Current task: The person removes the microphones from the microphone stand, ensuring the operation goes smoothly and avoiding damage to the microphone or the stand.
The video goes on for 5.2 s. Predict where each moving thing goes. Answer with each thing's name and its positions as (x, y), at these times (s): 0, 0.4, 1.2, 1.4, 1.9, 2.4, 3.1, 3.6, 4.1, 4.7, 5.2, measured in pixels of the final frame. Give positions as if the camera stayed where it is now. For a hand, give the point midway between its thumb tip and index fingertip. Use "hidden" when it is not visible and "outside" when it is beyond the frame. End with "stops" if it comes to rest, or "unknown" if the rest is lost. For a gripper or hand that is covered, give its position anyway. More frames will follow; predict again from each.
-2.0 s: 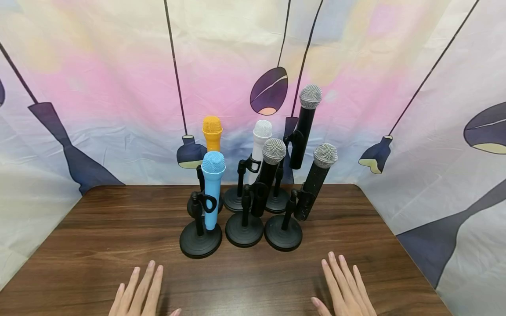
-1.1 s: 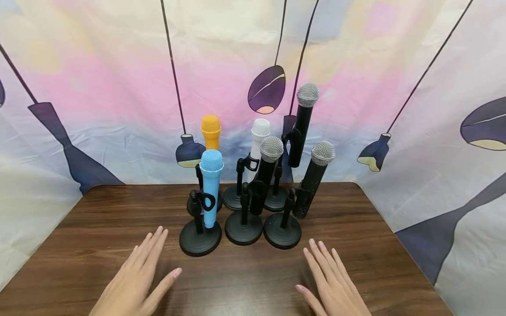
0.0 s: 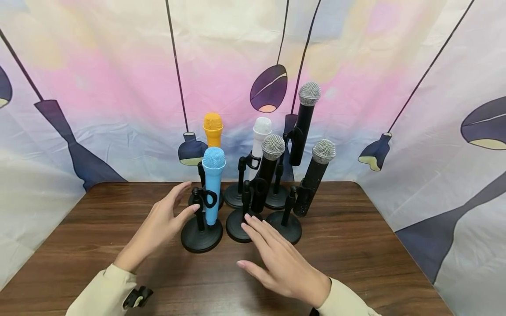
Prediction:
blue microphone: (213, 183) (213, 183) (213, 183) (213, 183) (214, 184) (215, 186) (222, 197) (231, 206) (244, 211) (257, 214) (258, 213)
black microphone stand: (200, 222) (200, 222) (201, 222) (201, 222) (201, 223) (202, 226) (207, 239) (214, 248) (225, 253) (236, 254) (237, 254)
left hand: (188, 194) (193, 192) (197, 197) (198, 198) (197, 199) (198, 204) (205, 219) (215, 227) (226, 234) (239, 236) (240, 236)
right hand: (234, 244) (220, 229) (207, 187) (205, 184) (200, 190) (202, 193) (209, 203) (218, 213) (231, 220) (244, 222) (245, 220)

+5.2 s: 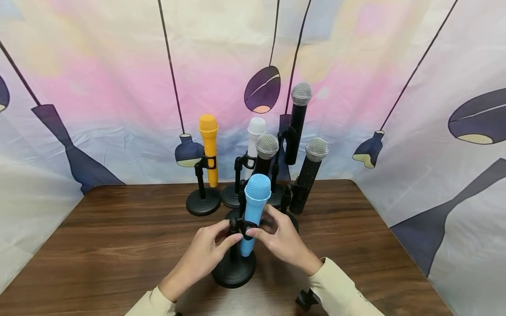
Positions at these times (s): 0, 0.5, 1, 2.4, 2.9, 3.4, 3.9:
blue microphone: (254, 212) (254, 212) (253, 211) (254, 207) (254, 206) (255, 204) (256, 201)
right hand: (241, 219) (241, 214) (242, 215) (245, 211) stops

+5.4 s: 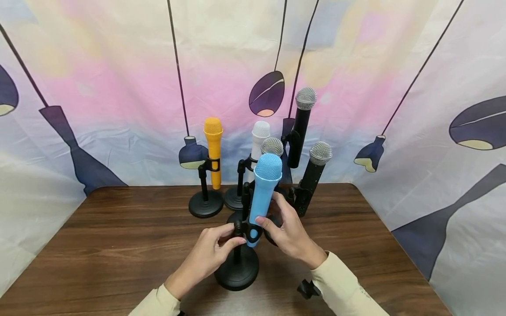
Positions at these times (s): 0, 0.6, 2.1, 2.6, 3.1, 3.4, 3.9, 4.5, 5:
blue microphone: (262, 197) (261, 193) (264, 186) (267, 181) (273, 177) (275, 172) (282, 169) (284, 183) (298, 196)
black microphone stand: (236, 255) (237, 255) (237, 255) (237, 256) (238, 257) (237, 257) (237, 257) (221, 254) (198, 251)
left hand: (239, 239) (239, 238) (239, 238) (239, 239) (239, 239) (239, 239) (236, 237) (217, 235) (191, 231)
right hand: (251, 206) (250, 208) (250, 206) (254, 199) (259, 193) (262, 188) (266, 187) (271, 205) (287, 216)

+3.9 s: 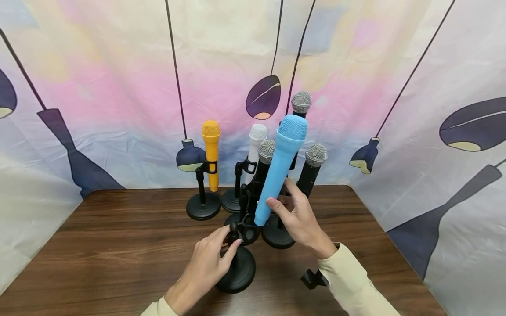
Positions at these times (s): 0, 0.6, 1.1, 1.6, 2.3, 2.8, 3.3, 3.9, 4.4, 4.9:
blue microphone: (278, 170) (281, 184) (294, 196) (310, 209) (325, 217) (328, 220) (325, 228) (321, 234) stops
black microphone stand: (235, 257) (218, 255) (196, 251) (179, 246) (165, 238) (158, 230) (155, 224) (153, 217) stops
left hand: (233, 238) (215, 236) (189, 232) (170, 227) (154, 217) (148, 212) (144, 205) (141, 199) (141, 195) (128, 187)
right hand: (263, 187) (268, 205) (283, 216) (300, 226) (316, 232) (321, 228) (319, 232) (316, 238) (315, 240) (319, 235)

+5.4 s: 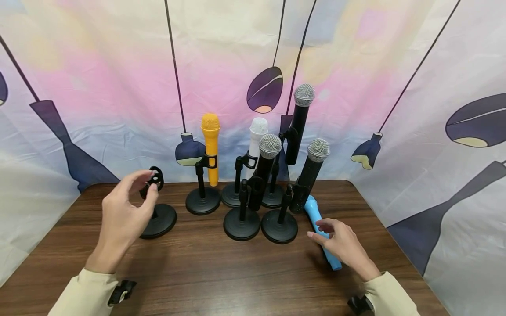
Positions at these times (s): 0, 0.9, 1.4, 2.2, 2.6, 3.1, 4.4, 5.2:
orange microphone: (211, 149) (211, 149) (211, 149) (211, 151) (210, 157) (210, 168) (211, 182) (227, 197)
black microphone stand: (201, 187) (201, 187) (202, 186) (201, 189) (200, 196) (198, 205) (198, 224) (210, 241)
left hand: (146, 178) (189, 171) (192, 161) (194, 163) (193, 169) (192, 180) (192, 198) (206, 215)
right hand: (306, 229) (240, 237) (223, 231) (218, 229) (214, 220) (208, 198) (200, 186) (216, 203)

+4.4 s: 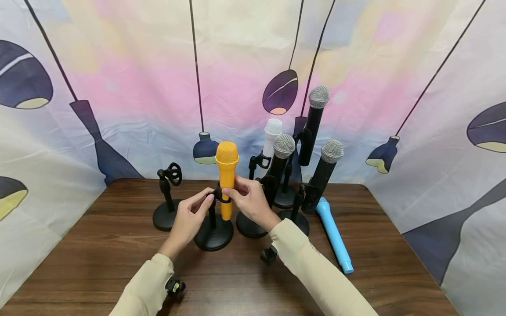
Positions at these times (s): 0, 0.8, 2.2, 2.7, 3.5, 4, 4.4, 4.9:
orange microphone: (227, 179) (242, 193) (273, 203) (274, 203) (273, 201) stops
black microphone stand: (213, 219) (224, 235) (250, 245) stops
left hand: (208, 194) (221, 210) (252, 221) stops
right hand: (216, 182) (231, 199) (262, 207) stops

